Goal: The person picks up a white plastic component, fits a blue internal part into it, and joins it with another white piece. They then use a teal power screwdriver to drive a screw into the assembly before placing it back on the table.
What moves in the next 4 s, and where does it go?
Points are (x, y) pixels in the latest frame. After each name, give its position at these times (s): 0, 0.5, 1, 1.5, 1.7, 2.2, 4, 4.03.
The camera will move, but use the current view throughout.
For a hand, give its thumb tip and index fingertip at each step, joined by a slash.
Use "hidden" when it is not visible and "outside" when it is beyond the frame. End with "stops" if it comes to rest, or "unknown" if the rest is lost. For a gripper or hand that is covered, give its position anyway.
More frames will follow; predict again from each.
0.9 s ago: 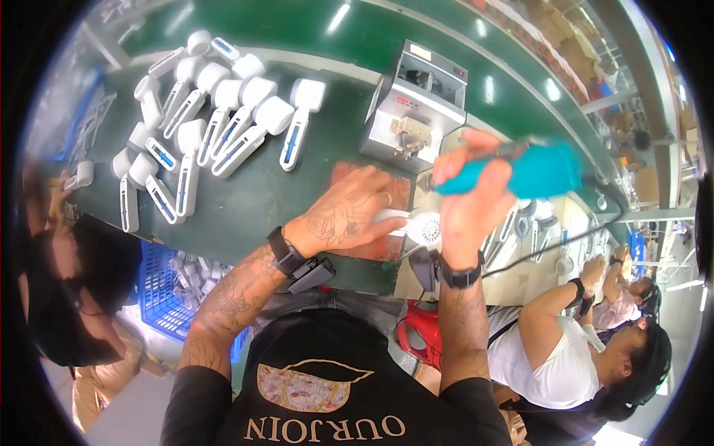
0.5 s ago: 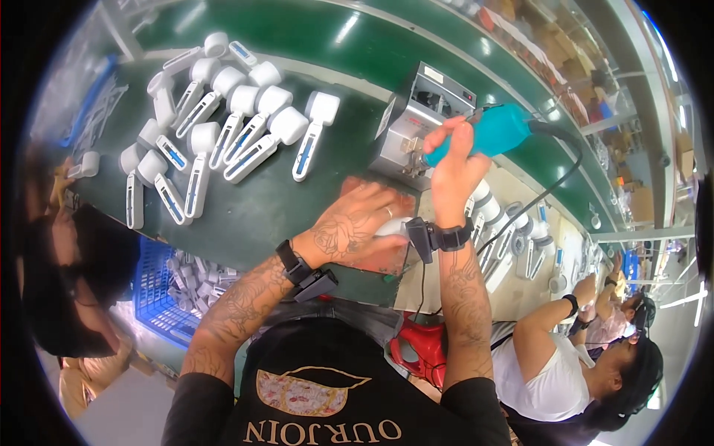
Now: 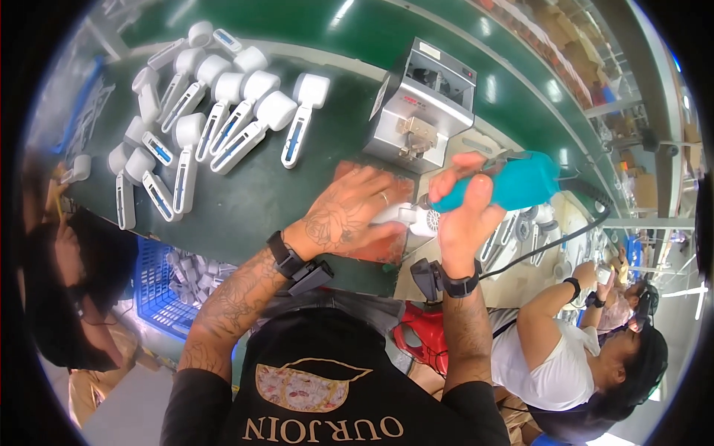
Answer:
teal power screwdriver: (504, 186) (491, 186) (514, 153) (497, 143) (506, 208) (489, 215) (500, 323) (500, 323)
white plastic handheld fan: (406, 216) (405, 215) (410, 217) (404, 216) (406, 216) (403, 218) (114, 119) (114, 119)
white plastic handheld fan: hidden hidden hidden hidden (476, 175) (476, 175) (477, 192) (477, 193)
left hand: (396, 228)/(405, 191) (399, 227)/(402, 198) (396, 224)/(407, 188) (390, 220)/(404, 188) (393, 220)/(407, 187) (392, 223)/(409, 190) (474, 205)/(462, 176) (473, 206)/(461, 179)
right hand: (481, 173)/(454, 159) (465, 175)/(445, 174) (482, 134)/(461, 128) (472, 132)/(450, 129) (485, 192)/(459, 176) (465, 205)/(444, 195) (478, 338)/(461, 291) (479, 338)/(462, 292)

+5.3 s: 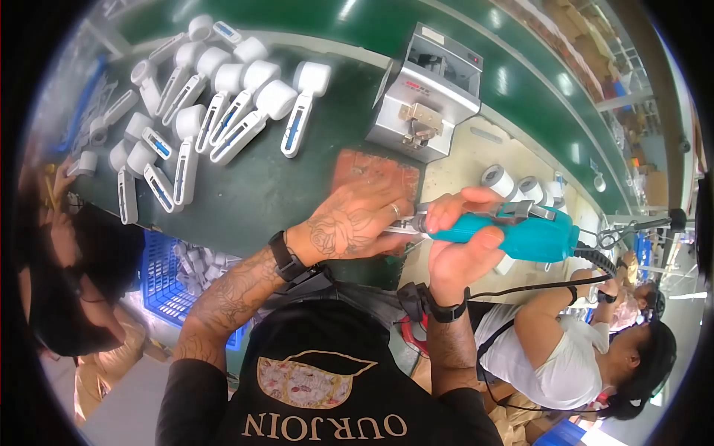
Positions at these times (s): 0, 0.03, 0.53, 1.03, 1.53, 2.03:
teal power screwdriver: (511, 232) (511, 232) (512, 229) (511, 231) (512, 229) (510, 113)
left hand: (401, 238)/(407, 214) (401, 238)/(406, 214) (397, 234)/(394, 218) (401, 236)/(391, 219) (404, 232)/(408, 212) (405, 223)/(410, 193)
right hand: (502, 242)/(466, 188) (500, 241)/(465, 187) (498, 237)/(463, 185) (495, 236)/(461, 183) (503, 236)/(467, 181) (490, 94)/(465, 87)

